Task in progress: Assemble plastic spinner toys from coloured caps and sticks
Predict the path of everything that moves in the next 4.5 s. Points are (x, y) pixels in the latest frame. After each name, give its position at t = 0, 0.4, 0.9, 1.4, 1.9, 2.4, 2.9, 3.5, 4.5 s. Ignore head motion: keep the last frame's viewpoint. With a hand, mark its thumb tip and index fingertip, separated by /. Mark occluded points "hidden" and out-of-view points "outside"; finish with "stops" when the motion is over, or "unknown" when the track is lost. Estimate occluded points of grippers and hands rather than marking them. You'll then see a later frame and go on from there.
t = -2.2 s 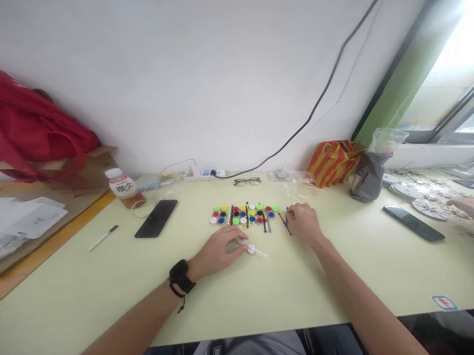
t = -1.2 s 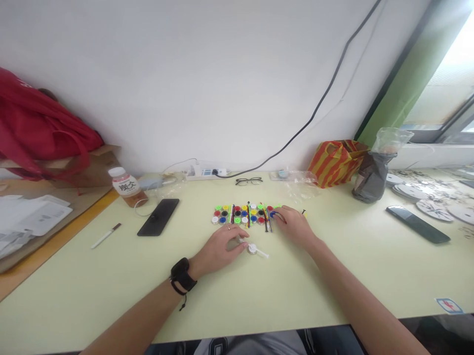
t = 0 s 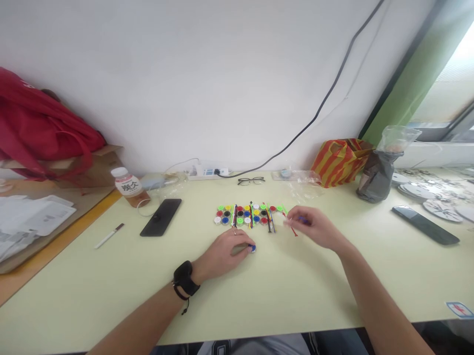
white spinner toy: (295, 224) (315, 216) (311, 214) (314, 212) stops
blue arrow stick: (302, 219) (320, 212) (311, 211) (312, 205) (294, 217) (294, 206) (257, 231) (256, 241) (259, 248)
left hand: (252, 249)/(257, 248) (252, 248)/(256, 248) (252, 248)/(256, 248) (251, 248)/(256, 248) (251, 248)/(256, 247) (249, 245)/(255, 241) (253, 244)/(251, 238) (248, 240)/(250, 240) (252, 261)/(260, 251)
right hand: (290, 222)/(290, 225) (311, 214)/(316, 221) (304, 220)/(303, 205) (305, 211)/(308, 212) (295, 221)/(298, 226) (291, 206)/(286, 212) (265, 236)/(256, 234) (265, 242)/(258, 237) (266, 246)/(263, 241)

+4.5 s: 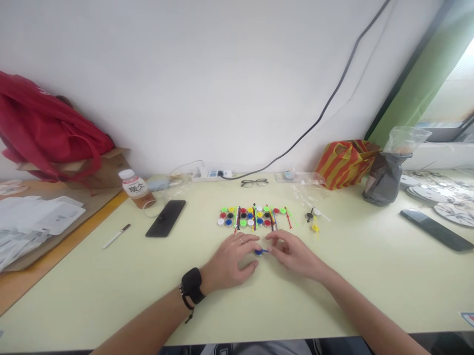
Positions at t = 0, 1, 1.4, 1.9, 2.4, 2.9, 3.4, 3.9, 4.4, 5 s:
blue arrow stick: (261, 250) (258, 250) (258, 250) (258, 250) (258, 250) (258, 250) (258, 250) (260, 250) (283, 243) (305, 210)
red arrow stick: (288, 218) (288, 218) (287, 214) (290, 202) (280, 212) (286, 207) (261, 234) (266, 243) (280, 234) (304, 217)
red cap: (276, 211) (276, 211) (276, 211) (276, 211) (276, 210) (281, 205) (251, 233) (241, 229) (244, 233) (255, 250)
left hand: (254, 263)/(263, 253) (240, 228)/(243, 221) (239, 227)/(241, 220) (240, 228)/(242, 222) (240, 230)/(243, 222) (240, 229)/(243, 222) (253, 244)/(253, 225) (245, 234)/(245, 225) (247, 237)/(250, 231) (257, 255)/(263, 251)
right hand: (268, 248)/(266, 243) (300, 213)/(300, 219) (288, 218)/(290, 220) (293, 207)/(292, 207) (283, 214)/(274, 210) (285, 209)/(281, 207) (256, 238)/(251, 235) (263, 245)/(256, 240) (281, 236)/(278, 235) (312, 221)/(309, 218)

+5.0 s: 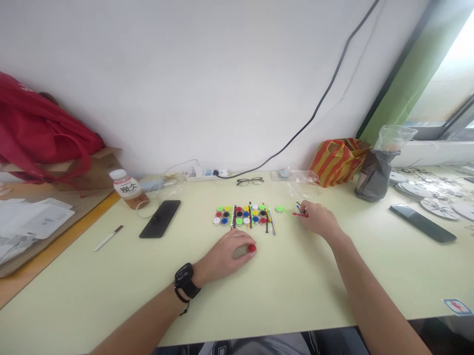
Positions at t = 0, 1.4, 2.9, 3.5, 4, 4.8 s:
blue arrow stick: (301, 208) (307, 216) stops
red arrow stick: (300, 215) (254, 249) stops
green arrow stick: (288, 214) (288, 214) (288, 214) (289, 212) (293, 204) (286, 212)
left hand: (254, 253)/(260, 249) (256, 256)/(259, 252) (242, 235)/(244, 229) stops
right hand: (308, 219)/(304, 216) (263, 253)/(264, 247) (294, 208)/(306, 230) (293, 211)/(290, 216) (291, 204)/(289, 196) (289, 214)/(281, 209)

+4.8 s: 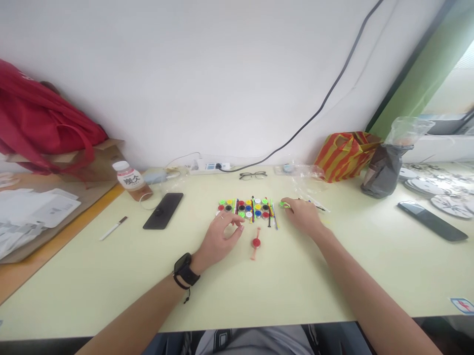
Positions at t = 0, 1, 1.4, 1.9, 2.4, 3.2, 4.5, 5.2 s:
red arrow stick: (256, 244) (256, 244) (258, 234) (303, 200) (306, 202) (304, 207) stops
green arrow stick: (289, 207) (268, 225) (266, 236) (303, 198) (305, 199) (256, 226) (258, 241) (255, 243)
green cap: (283, 204) (242, 219) (247, 229) (254, 241) stops
left hand: (240, 227)/(244, 224) (243, 219)/(243, 216) (244, 222)/(243, 220) (255, 249)/(259, 241) (254, 248)/(260, 236) (249, 232)/(251, 223) (253, 251)/(260, 250) (245, 231)/(250, 221)
right hand: (291, 209)/(284, 204) (259, 225)/(258, 222) (264, 242)/(261, 243) (305, 205)/(303, 200) (302, 201)/(300, 202) (263, 233)/(251, 237) (264, 239)/(265, 237) (266, 253)/(264, 250)

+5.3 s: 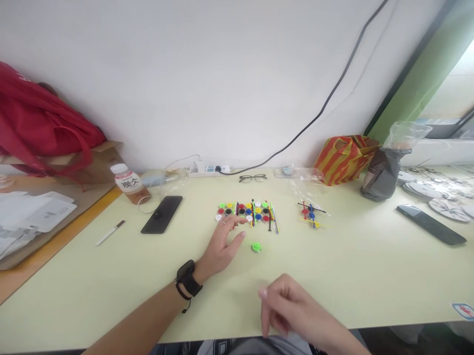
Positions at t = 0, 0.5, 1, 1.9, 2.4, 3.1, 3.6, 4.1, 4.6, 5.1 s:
white spinner toy: (315, 206) hidden hidden hidden (303, 245) (281, 253) (263, 259) (266, 264) (269, 261) (268, 260)
blue arrow stick: (312, 215) (312, 215) (312, 215) (312, 215) (312, 215) (312, 215) (312, 215) (312, 215) (282, 283) (279, 295)
blue cap: (312, 215) (312, 215) (312, 215) (312, 215) (312, 215) (312, 215) (312, 215) (312, 215) (279, 280) (278, 288)
red arrow stick: (305, 211) (305, 211) (305, 211) (305, 211) (305, 211) (305, 211) (305, 211) (273, 285) (275, 281) (272, 278)
red cap: (305, 211) (305, 211) (305, 211) (305, 211) (305, 211) (305, 211) (305, 211) (274, 284) (273, 281) (271, 276)
green arrow stick: (256, 248) (256, 248) (256, 248) (256, 248) (257, 249) (256, 246) (260, 249) (265, 252) (262, 252) (259, 251)
black spinner toy: (311, 208) (311, 208) (309, 208) (311, 218) (299, 254) (249, 276) (246, 260) stops
yellow spinner toy: (316, 225) (316, 225) hidden hidden hidden hidden (282, 255) (278, 258) (278, 255) (281, 264)
left hand: (244, 232)/(248, 225) (243, 230)/(246, 225) (244, 234)/(248, 227) (245, 238)/(250, 229) (255, 250)/(259, 247) (253, 248)/(261, 241) (257, 267)/(265, 245) (271, 303)/(273, 246) (268, 283)/(276, 253) (265, 268)/(270, 254)
right hand: (256, 286)/(261, 328) (305, 223)/(306, 220) (308, 225)/(303, 217) (318, 231)/(307, 221) (312, 269)/(294, 257) (263, 277)/(245, 269) (287, 258)/(279, 245) (283, 256)/(282, 256) (278, 247)/(276, 245) (288, 271)/(290, 264)

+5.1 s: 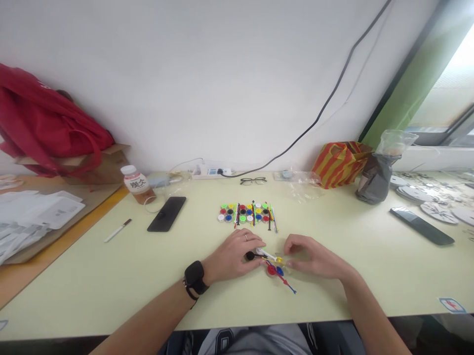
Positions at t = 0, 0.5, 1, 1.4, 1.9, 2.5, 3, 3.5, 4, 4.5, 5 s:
white spinner toy: (267, 255) (265, 253) (264, 249) (263, 249) (263, 249) (264, 250) (265, 248) (263, 247) (260, 247) stops
blue arrow stick: (281, 273) (281, 273) (281, 273) (281, 273) (281, 273) (280, 260) (281, 254) (275, 254) stops
blue cap: (279, 271) (279, 271) (279, 271) (279, 271) (279, 271) (278, 258) (279, 254) (276, 254) (272, 254) stops
red arrow stick: (273, 271) (273, 271) (273, 271) (273, 271) (273, 271) (273, 271) (270, 264) (268, 254) (266, 254) stops
red cap: (271, 270) (271, 270) (271, 270) (271, 270) (271, 270) (271, 270) (269, 264) (267, 254) (265, 254) stops
green arrow stick: (259, 247) (257, 247) (257, 245) (256, 245) (256, 245) (260, 245) (264, 245) (263, 242) (261, 241) (250, 241) (250, 241)
yellow spinner toy: (279, 260) (278, 262) (279, 246) (278, 245) (275, 248) (274, 248) (275, 245) (269, 246) (263, 243) stops
left hand: (265, 263)/(269, 251) (261, 258)/(264, 246) (259, 253)/(260, 246) (260, 255)/(263, 240) (259, 253)/(264, 245) (266, 264)/(269, 264) (266, 269)/(266, 249) (263, 256)/(270, 237) (266, 265)/(270, 237) (264, 218)/(267, 213) (248, 197)/(246, 191)
right hand: (286, 265)/(287, 260) (286, 271)/(287, 264) (286, 249)/(287, 253) (284, 238)/(282, 238) (279, 258)/(282, 251) (279, 253)/(278, 259) (276, 259)/(274, 238) (267, 258)/(261, 234) (279, 232)/(270, 226) (292, 198)/(291, 197) (298, 193)/(297, 187)

